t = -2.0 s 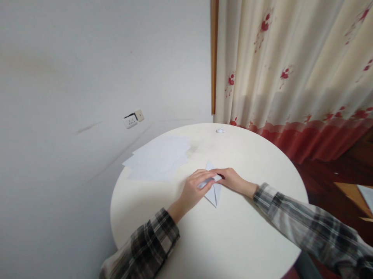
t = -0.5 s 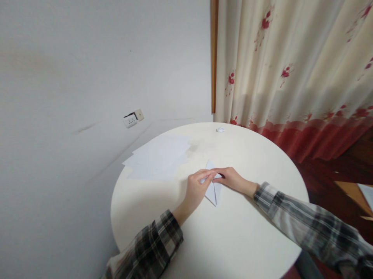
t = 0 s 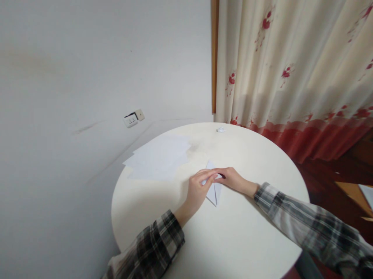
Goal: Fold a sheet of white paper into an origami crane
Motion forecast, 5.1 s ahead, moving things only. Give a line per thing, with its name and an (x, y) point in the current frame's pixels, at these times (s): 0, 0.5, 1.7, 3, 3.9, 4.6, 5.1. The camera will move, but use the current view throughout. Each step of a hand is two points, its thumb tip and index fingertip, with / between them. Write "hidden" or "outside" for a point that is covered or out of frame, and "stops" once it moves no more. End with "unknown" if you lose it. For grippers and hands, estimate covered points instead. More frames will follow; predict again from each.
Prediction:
left hand: (216, 175)/(219, 174) (214, 174)/(219, 171) (216, 174)/(218, 174) (215, 159)/(210, 167) stops
right hand: (212, 182)/(208, 175) (212, 181)/(208, 173) (212, 181)/(208, 174) (212, 176)/(211, 177) (214, 169)/(214, 177) (211, 178)/(216, 181) (211, 179)/(217, 180)

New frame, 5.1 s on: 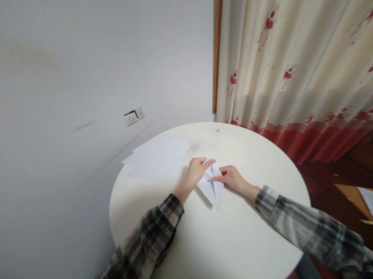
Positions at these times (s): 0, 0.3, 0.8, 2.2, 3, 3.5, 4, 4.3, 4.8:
left hand: (215, 159)/(211, 168) (218, 167)/(213, 169) unknown
right hand: (211, 179)/(217, 181) (212, 178)/(217, 180) (215, 170)/(219, 178) (217, 176)/(216, 179) (216, 174)/(218, 175) (214, 181)/(215, 178) stops

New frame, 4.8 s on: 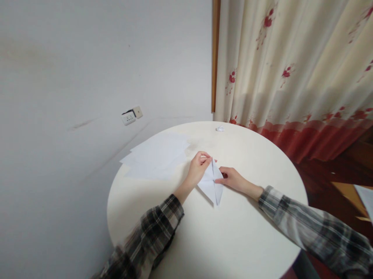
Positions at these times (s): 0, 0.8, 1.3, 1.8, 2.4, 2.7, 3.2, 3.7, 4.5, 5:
left hand: (213, 158)/(210, 158) (216, 160)/(212, 158) (216, 159)/(210, 158) (217, 163)/(214, 160) (218, 167)/(217, 162) (217, 167)/(217, 161) (217, 167)/(216, 161) (215, 170)/(212, 170) (212, 176)/(210, 172) (214, 177)/(212, 172)
right hand: (214, 181)/(217, 180) (215, 181)/(217, 180) (215, 182)/(217, 179) (215, 182)/(217, 180) (215, 178)/(218, 180) (216, 171)/(221, 180) (217, 176)/(218, 180) (217, 175)/(220, 180) (218, 175)/(219, 176) (215, 176)/(222, 179)

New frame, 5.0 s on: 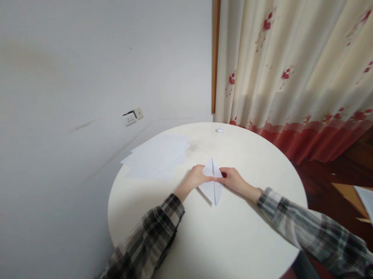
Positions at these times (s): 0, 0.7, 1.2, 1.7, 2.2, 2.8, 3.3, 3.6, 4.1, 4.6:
left hand: (214, 179)/(212, 174) (216, 163)/(215, 168) (217, 160)/(217, 163) (216, 159)/(218, 163) (209, 177)/(205, 169) (213, 177)/(210, 175) (212, 177)/(214, 177) (210, 176)/(212, 175) (211, 173)/(209, 167) (206, 189)/(213, 182)
right hand: (214, 178)/(221, 181) (215, 178)/(219, 180) (215, 178)/(220, 181) (216, 178)/(220, 181) (219, 176)/(221, 178) (221, 176)/(218, 175) (222, 177)/(219, 176) (223, 176)/(218, 175) (219, 173)/(219, 174) (219, 175)/(220, 175)

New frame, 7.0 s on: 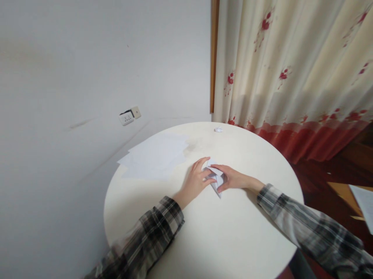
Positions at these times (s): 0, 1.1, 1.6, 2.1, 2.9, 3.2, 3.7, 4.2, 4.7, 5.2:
left hand: (216, 181)/(214, 175) (211, 174)/(210, 179) (214, 174)/(214, 180) (218, 206)/(222, 182) (216, 204)/(221, 182) (216, 206)/(222, 184) (218, 212)/(223, 184) (219, 208)/(223, 184) (219, 208)/(222, 183) (217, 208)/(222, 188)

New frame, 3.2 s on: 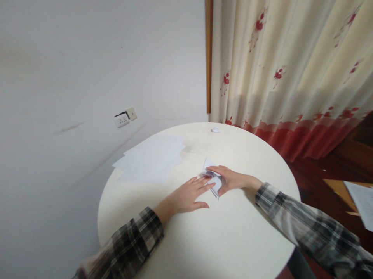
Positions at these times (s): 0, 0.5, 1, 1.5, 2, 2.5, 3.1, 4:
right hand: (218, 199)/(206, 169) (218, 198)/(206, 169) (218, 198)/(207, 168) (212, 194)/(206, 168) (212, 194)/(206, 168) (216, 196)/(206, 168) (213, 174)/(207, 169) (212, 179)/(209, 180)

